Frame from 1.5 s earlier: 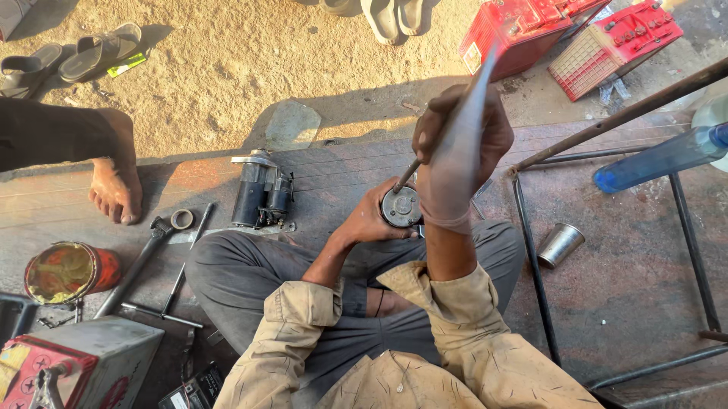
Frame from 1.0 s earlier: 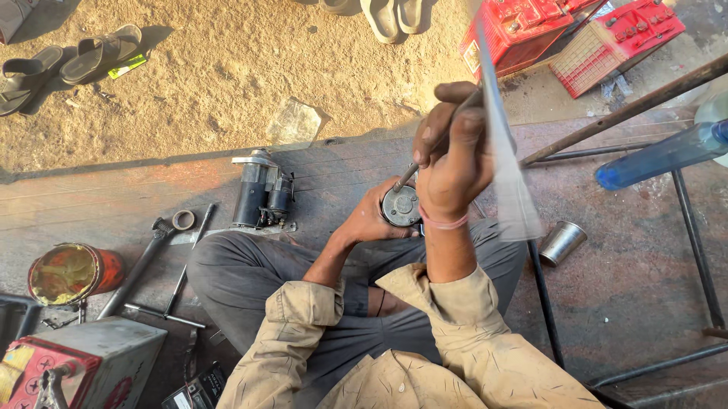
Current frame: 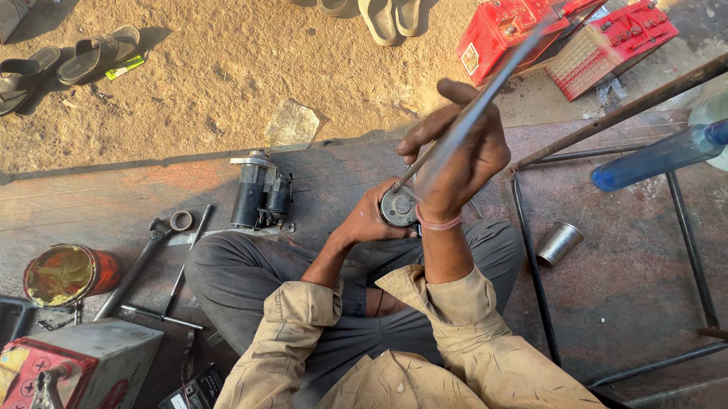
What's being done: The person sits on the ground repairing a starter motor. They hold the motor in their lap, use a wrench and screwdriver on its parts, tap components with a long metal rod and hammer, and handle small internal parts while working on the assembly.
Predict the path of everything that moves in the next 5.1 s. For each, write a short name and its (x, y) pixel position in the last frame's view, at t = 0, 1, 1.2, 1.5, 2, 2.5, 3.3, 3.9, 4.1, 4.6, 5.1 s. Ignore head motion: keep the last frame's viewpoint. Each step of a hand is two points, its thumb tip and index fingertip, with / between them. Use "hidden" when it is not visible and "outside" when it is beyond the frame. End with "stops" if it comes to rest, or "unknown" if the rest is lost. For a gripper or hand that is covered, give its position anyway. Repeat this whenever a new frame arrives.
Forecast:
T-handle socket wrench: (455, 123) (449, 116) (447, 118) (448, 114) (453, 110) (589, 88) (527, 315) (523, 305) (521, 298) stops
long through bolt: hidden hidden hidden hidden hidden hidden hidden hidden hidden (397, 226) (417, 209)
left hand: (411, 236)/(414, 189) (412, 236)/(413, 186) (412, 237)/(414, 189) (410, 238)/(413, 191) (409, 239)/(412, 188) (393, 199)/(401, 188) (395, 195)/(392, 189) (402, 195)/(386, 187) (392, 199)/(398, 189) (401, 205)/(399, 186) (392, 200)/(401, 187)
right hand: (475, 114)/(449, 95) (442, 106)/(466, 107) (468, 109)/(453, 102) (450, 115)/(451, 103) (466, 108)/(440, 94) (593, 93)/(562, 100) (519, 304)/(527, 309) (522, 259)/(531, 257) (414, 252)/(431, 231) (394, 227)/(410, 220) (427, 200)/(448, 190)

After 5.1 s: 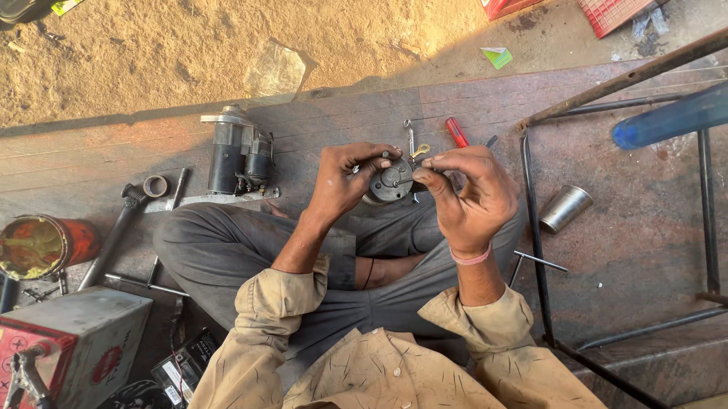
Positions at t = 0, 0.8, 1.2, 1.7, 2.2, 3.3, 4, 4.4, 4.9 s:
long through bolt: (409, 180) (394, 178) (397, 173) (408, 165) (431, 158) (423, 140) stops
long through bolt: (386, 155) (381, 154) (384, 153) (383, 153) (381, 154) (375, 155) (378, 153) (382, 136) (375, 153)
left hand: (385, 163)/(395, 149) (387, 165)/(387, 150) (383, 162)/(385, 149) (387, 164)/(390, 149) (389, 163)/(382, 149) (397, 168)/(380, 150) (385, 161)/(383, 150) (396, 144)/(378, 120) (371, 164)/(383, 145)
right hand: (421, 169)/(445, 157) (421, 130)/(432, 121) (421, 127)/(433, 118) (436, 123)/(438, 119) (467, 137)/(458, 142) (448, 138)/(441, 142) (449, 136)/(437, 144) (448, 135)/(441, 138) (449, 134)/(435, 143)

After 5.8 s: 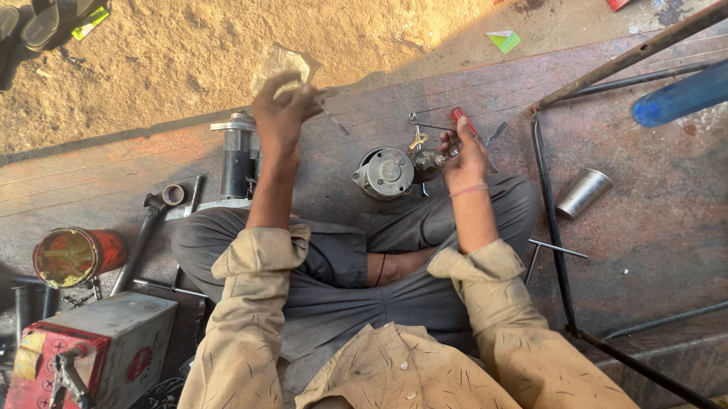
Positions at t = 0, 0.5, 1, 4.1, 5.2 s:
starter motor: (394, 172) (394, 180) (423, 167) (431, 129) (395, 172)
long through bolt: (435, 126) (396, 126) (370, 140) stops
long through bolt: (334, 120) (357, 140) (374, 127) hidden (339, 137)
black and white patterned rag: hidden hidden hidden outside (325, 208)
left hand: (310, 89)/(300, 74) (342, 143)/(331, 138) (368, 129)/(372, 116) outside (297, 177)/(307, 177)
right hand: (462, 120)/(459, 125) (423, 136)/(426, 138) (422, 132)/(423, 132) (451, 104)/(449, 102) (366, 301)/(353, 265)

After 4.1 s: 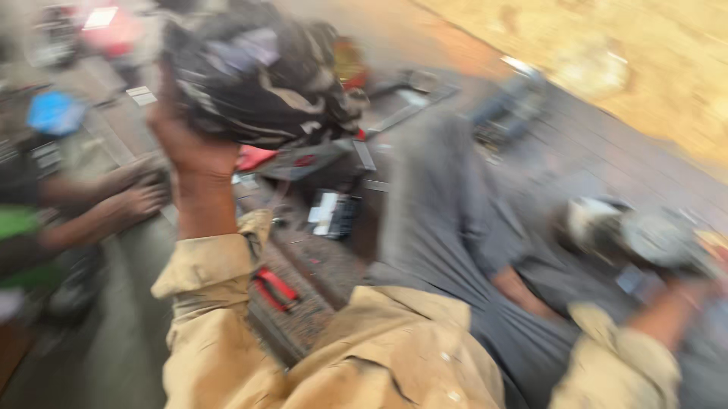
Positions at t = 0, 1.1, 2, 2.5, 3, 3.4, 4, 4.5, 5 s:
starter motor: (643, 236) (626, 234) (594, 230) (590, 236) (597, 239) (588, 236) (590, 237) stops
cylindrical motor housing with armature: hidden hidden (641, 229) (707, 224) (713, 246) outside outside outside outside
black and white patterned rag: (262, 77) (520, 195) (545, 170) stops
left hand: (160, 61)/(185, 31) (524, 154)/(525, 162) (566, 263)/(604, 219) (563, 264)/(600, 214) (557, 260)/(594, 213) (548, 257)/(583, 213) (551, 263)/(588, 219) stops
right hand: (701, 237)/(701, 234) (486, 289)/(491, 256) (577, 240)/(643, 218) (717, 228)/outside outside/(699, 232) outside/(727, 308) outside outside outside

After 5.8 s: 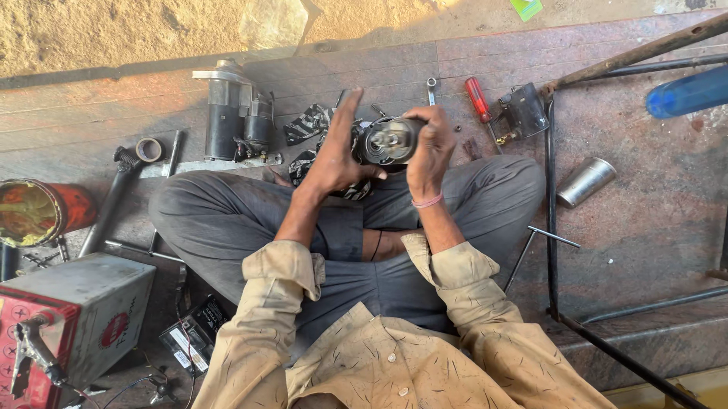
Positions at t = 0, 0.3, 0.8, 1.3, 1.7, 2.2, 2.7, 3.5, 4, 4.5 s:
T-handle socket wrench: (522, 254) (522, 254) (522, 254) (537, 280) (647, 245) (645, 202) (545, 151) (506, 140) (498, 131) (481, 119)
starter motor: (390, 142) (369, 140) (389, 146) (396, 148) (390, 145) (387, 143) stops
left hand: (385, 180)/(361, 90) (376, 171)/(374, 105) (389, 172)/(386, 135) (391, 146)/(392, 135) (360, 148)/(374, 129) (358, 144)/(375, 122) (358, 145)/(374, 120) (360, 148)/(369, 121) (360, 149)/(370, 120) (364, 152)/(370, 118)
right hand: (430, 130)/(408, 120) (384, 127)/(387, 115) (551, 197)/(553, 196) (553, 232)/(563, 242) (727, 255)/(701, 275) outside/(719, 232) (637, 118)/(595, 147) (637, 110)/(606, 128) (645, 91)/(613, 109) (577, 68)/(583, 94)

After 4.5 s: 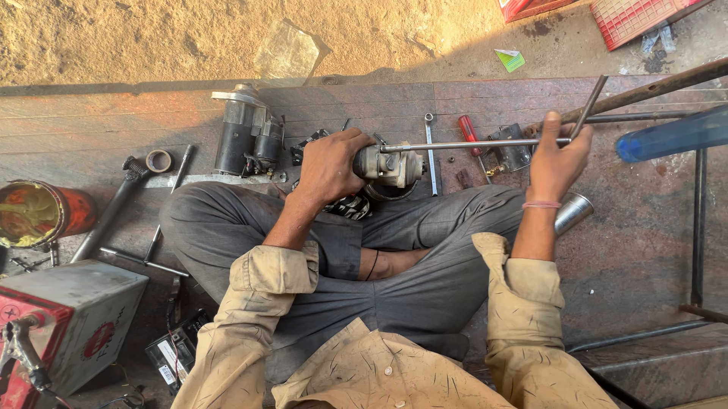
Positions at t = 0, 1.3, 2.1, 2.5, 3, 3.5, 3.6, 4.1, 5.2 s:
T-handle socket wrench: (480, 144) (476, 131) (469, 145) (470, 145) (469, 147) (471, 155) (469, 157) (471, 157) (474, 150)
right hand: (557, 113)/(562, 136) (599, 126)/(601, 104) (606, 150)/(595, 107) (584, 155)/(565, 117) (571, 133)/(547, 140) (578, 158)/(570, 133) (575, 156)/(563, 132) (551, 147)/(550, 134) (542, 155)/(542, 144)

